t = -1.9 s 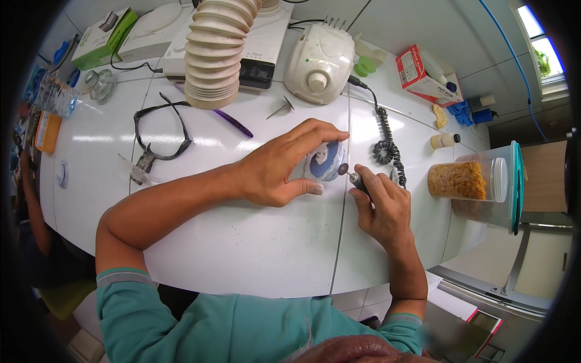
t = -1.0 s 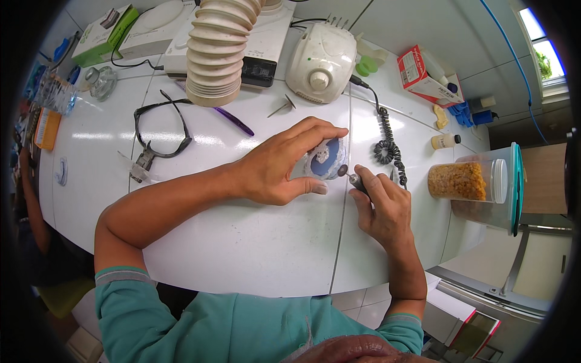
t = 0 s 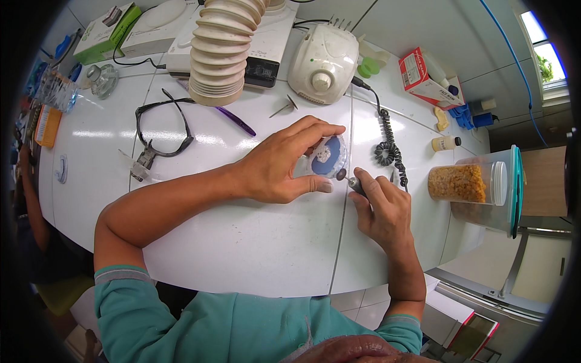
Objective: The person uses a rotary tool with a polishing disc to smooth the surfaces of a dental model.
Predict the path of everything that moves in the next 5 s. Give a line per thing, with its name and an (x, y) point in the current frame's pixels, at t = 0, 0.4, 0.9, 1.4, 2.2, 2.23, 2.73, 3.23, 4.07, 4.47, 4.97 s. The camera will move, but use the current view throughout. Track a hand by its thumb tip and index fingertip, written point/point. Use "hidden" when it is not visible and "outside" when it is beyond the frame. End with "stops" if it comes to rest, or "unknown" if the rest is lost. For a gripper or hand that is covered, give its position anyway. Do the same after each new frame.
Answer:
rotary tool handpiece with polishing disc: (358, 186) (366, 187) (389, 172) (370, 179) (358, 182) stops
left hand: (327, 192)/(344, 131) (327, 188)/(339, 128) (315, 181)/(343, 124) (316, 182)/(345, 142) (320, 184)/(346, 133) stops
right hand: (350, 194)/(355, 169) (354, 191)/(362, 167) (380, 174)/(389, 156) (360, 183)/(369, 161) (349, 190)/(356, 165) (349, 190)/(356, 165) unknown

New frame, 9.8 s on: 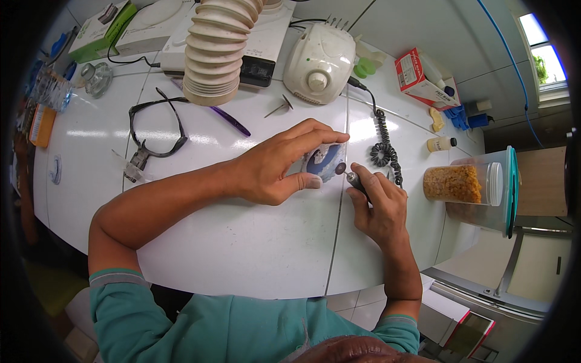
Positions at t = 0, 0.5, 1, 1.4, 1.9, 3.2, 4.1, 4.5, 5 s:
blue dental model: (324, 161) (325, 159) (325, 158) (324, 163) (323, 164) (324, 160) (323, 157) (324, 154) (323, 147)
rotary tool handpiece with polishing disc: (356, 182) (355, 184) (356, 185) (359, 181) (358, 181) (356, 183) (354, 185) (411, 173) (395, 165)
left hand: (313, 188)/(346, 139) (317, 187)/(347, 136) (317, 186)/(345, 135) (306, 189)/(348, 141) (305, 189)/(348, 143) (319, 190)/(345, 137) (324, 187)/(343, 132) (309, 177)/(345, 130) (302, 171)/(337, 123)
right hand: (347, 189)/(353, 163) (347, 190)/(353, 165) (348, 191)/(353, 166) (349, 187)/(356, 163) (348, 187)/(355, 162) (347, 190)/(353, 165) (347, 193)/(351, 168) (400, 169)/(408, 151) (386, 167)/(395, 148)

